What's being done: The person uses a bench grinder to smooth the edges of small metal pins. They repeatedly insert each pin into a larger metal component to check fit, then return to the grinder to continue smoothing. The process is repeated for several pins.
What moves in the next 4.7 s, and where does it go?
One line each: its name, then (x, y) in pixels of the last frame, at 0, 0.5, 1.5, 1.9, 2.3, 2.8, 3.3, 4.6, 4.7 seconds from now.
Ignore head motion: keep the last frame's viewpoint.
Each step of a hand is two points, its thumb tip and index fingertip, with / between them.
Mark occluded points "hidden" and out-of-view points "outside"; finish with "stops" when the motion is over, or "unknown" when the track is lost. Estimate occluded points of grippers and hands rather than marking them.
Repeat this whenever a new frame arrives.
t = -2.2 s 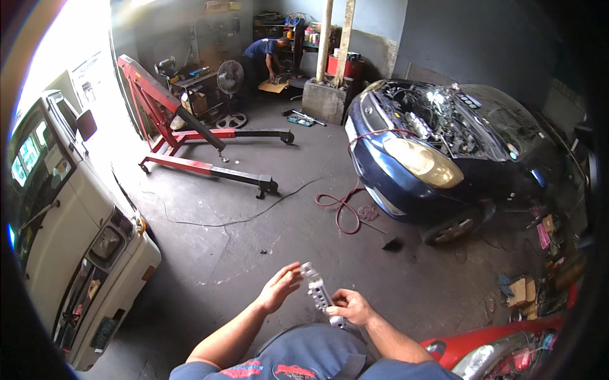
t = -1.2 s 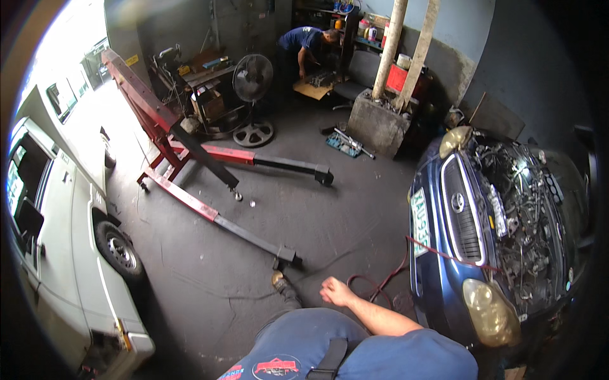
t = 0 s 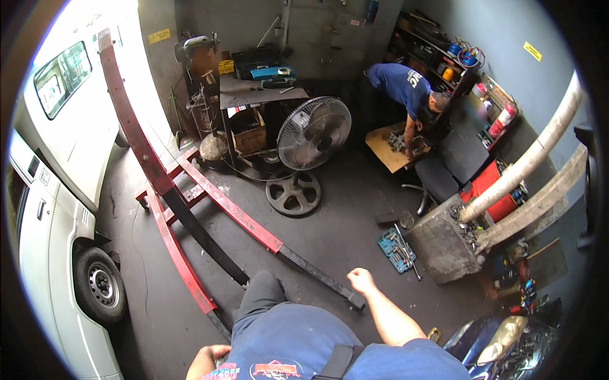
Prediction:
silver aluminium camshaft bearing cap with holes: (222, 359) (204, 225) (189, 187) (186, 176) (186, 177) (187, 177) (191, 147) (196, 67) (197, 66)
left hand: (229, 353)/(230, 358) (215, 200)/(223, 208) (190, 171)/(193, 177) (198, 158)/(198, 168) (202, 179)/(201, 185) (203, 161)/(202, 170) (207, 129)/(206, 139) (205, 68)/(206, 64) (206, 67)/(206, 63)
right hand: (347, 275)/(349, 277) (250, 159)/(254, 161) (200, 65)/(204, 68) (207, 66)/(211, 68) (223, 152)/(225, 156) (232, 151)/(233, 154) (226, 143)/(227, 145) (209, 65)/(208, 65) (208, 66)/(207, 66)

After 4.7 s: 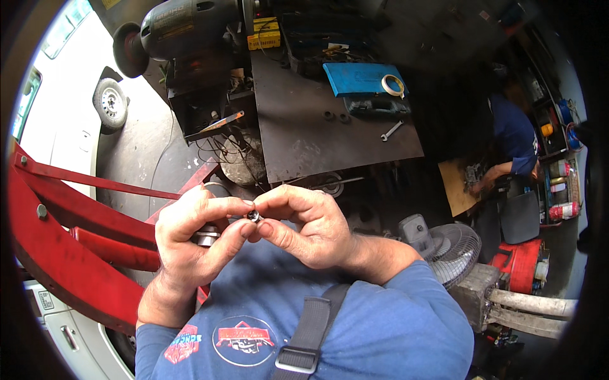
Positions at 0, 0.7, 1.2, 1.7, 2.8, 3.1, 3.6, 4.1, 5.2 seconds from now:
silver aluminium camshaft bearing cap with holes: (207, 235) (207, 234) (206, 229) (201, 226) (218, 242) (225, 245) (225, 232) (210, 235) (212, 215)
small metal pin: (253, 217) (261, 219) (269, 215) (248, 216) (257, 227) (268, 232) (264, 223) (266, 132) (502, 159)
left hand: (247, 225)/(243, 205) (246, 222)/(247, 209) (242, 217)/(245, 207) (226, 217)/(227, 208) (256, 234)/(248, 217) (264, 239)/(260, 222) (265, 230)/(261, 215) (222, 191)/(221, 204) (232, 185)/(228, 197)
right hand: (261, 232)/(250, 213) (266, 237)/(261, 219) (267, 227)/(267, 211) (248, 227)/(246, 209) (272, 235)/(266, 219) (279, 241)/(279, 228) (280, 232)/(276, 222) (269, 133)/(263, 134) (496, 169)/(502, 150)

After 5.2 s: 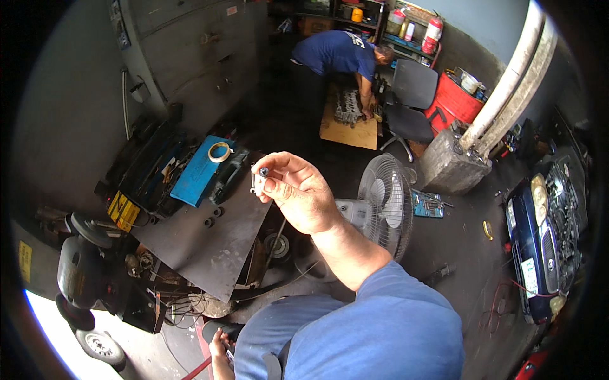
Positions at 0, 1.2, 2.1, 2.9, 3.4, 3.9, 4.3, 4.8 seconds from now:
silver aluminium camshaft bearing cap with holes: (230, 355) (223, 350) (228, 355) (249, 372) outside (249, 379) outside outside
small metal pin: (264, 172) (309, 132) (330, 136) (141, 228) (129, 191) (119, 242) (115, 247) (115, 247)
left hand: (217, 327)/(224, 335) (211, 327)/(217, 336) (216, 332)/(222, 341) (228, 347)/(237, 353) (228, 360)/(237, 363) (225, 356)/(235, 360) (226, 360)/(236, 364) (226, 362)/(236, 365)
right hand: (267, 186)/(258, 167) (311, 143)/(306, 134) (330, 139)/(326, 139) (145, 229)/(144, 231) (137, 188)/(127, 193) (120, 241)/(120, 244) (117, 243)/(116, 246) (115, 243)/(114, 247)

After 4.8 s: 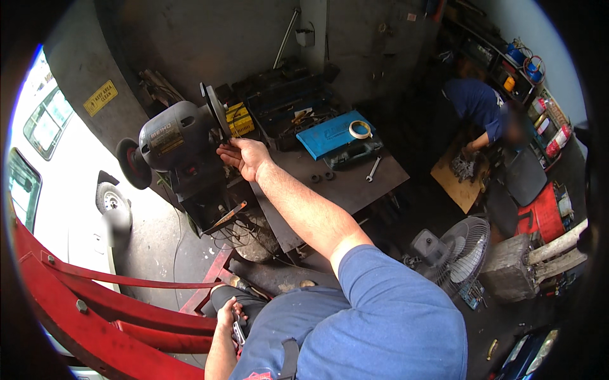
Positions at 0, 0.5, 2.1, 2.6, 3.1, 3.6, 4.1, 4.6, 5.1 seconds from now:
silver aluminium camshaft bearing cap with holes: (238, 330) (237, 330) (237, 329) (238, 326) (241, 279) (280, 248) (292, 257) (299, 250) (312, 267)
small metal pin: (228, 141) (229, 140) (231, 143) (235, 133) (295, 198) (325, 223) (337, 223) (337, 223) (350, 222)
left hand: (233, 298)/(239, 307) (233, 297)/(238, 306) (232, 297)/(237, 305) (234, 294)/(238, 301) (255, 253)/(252, 245) (304, 231)/(308, 219) (294, 217)/(294, 221) (321, 229)/(325, 218) (318, 227)/(316, 226)
right hand: (232, 137)/(228, 140) (233, 137)/(228, 139) (233, 141)/(231, 144) (241, 135)/(237, 135) (301, 206)/(297, 194) (328, 230)/(331, 217) (338, 232)/(347, 221) (340, 231)/(351, 223) (351, 232)/(356, 218)

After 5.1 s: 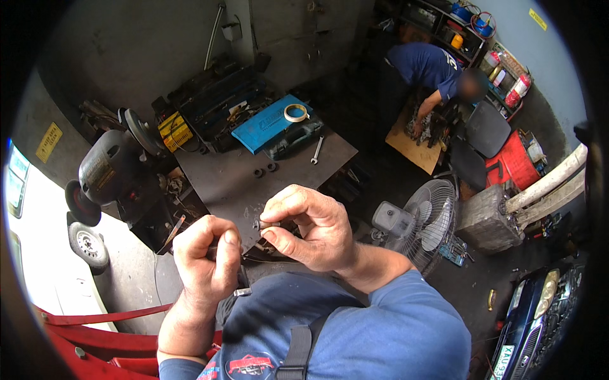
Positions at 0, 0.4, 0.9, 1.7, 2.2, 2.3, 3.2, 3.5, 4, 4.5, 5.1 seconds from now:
silver aluminium camshaft bearing cap with holes: (238, 277) (226, 257) (229, 245) (226, 259) (230, 261) (230, 258) (253, 269) (249, 272) (248, 283) (232, 273) (225, 280)
small metal pin: (261, 225) (263, 226) (264, 227) (262, 233) (266, 233) (266, 233) (272, 233) (266, 235) (266, 245) (266, 252) (306, 339)
left hand: (235, 235)/(233, 235) (245, 234)/(249, 217) (245, 230)/(245, 223) (243, 240)/(246, 231) (250, 242)/(247, 235) (252, 241)/(248, 234) (258, 241)/(249, 235) (256, 239)/(251, 234) (253, 239)/(247, 237) (195, 235)/(215, 228) (189, 257)/(223, 242)
right hand: (267, 235)/(265, 221) (273, 234)/(268, 221) (269, 234)/(270, 219) (268, 239)/(265, 226) (269, 241)/(267, 227) (270, 241)/(268, 227) (279, 241)/(278, 227) (274, 239)/(273, 229) (271, 247)/(267, 236) (272, 249)/(264, 244) (311, 346)/(294, 345)

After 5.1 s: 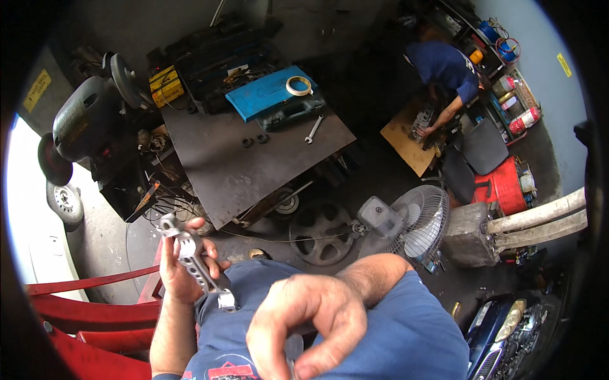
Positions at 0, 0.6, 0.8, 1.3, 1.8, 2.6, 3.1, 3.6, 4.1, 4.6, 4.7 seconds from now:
silver aluminium camshaft bearing cap with holes: (195, 263) (167, 264) (164, 272) (164, 275) (170, 274) (175, 271) (187, 271) (185, 269) (184, 268) (183, 272) (183, 274)
small metal pin: (293, 366) (237, 263) (220, 263) (222, 270) (218, 271) (217, 261) (179, 265) (178, 262) (175, 261) (173, 264) (176, 267)
left hand: (158, 232)/(197, 219) (124, 242)/(154, 220) (129, 251)/(154, 228) (146, 261)/(156, 235) (153, 259)/(160, 235) (146, 249)/(165, 230) (144, 245)/(177, 229) (150, 250)/(174, 231) (161, 251)/(173, 234) (161, 255)/(168, 242) (163, 258)/(168, 242)
right hand: (298, 373)/(279, 372) (246, 255)/(234, 248) (233, 261)/(225, 251) (230, 270)/(227, 256) (228, 273)/(223, 259) (226, 267)/(217, 253) (192, 271)/(180, 261) (192, 270)/(180, 262) (189, 272)/(179, 263) stops

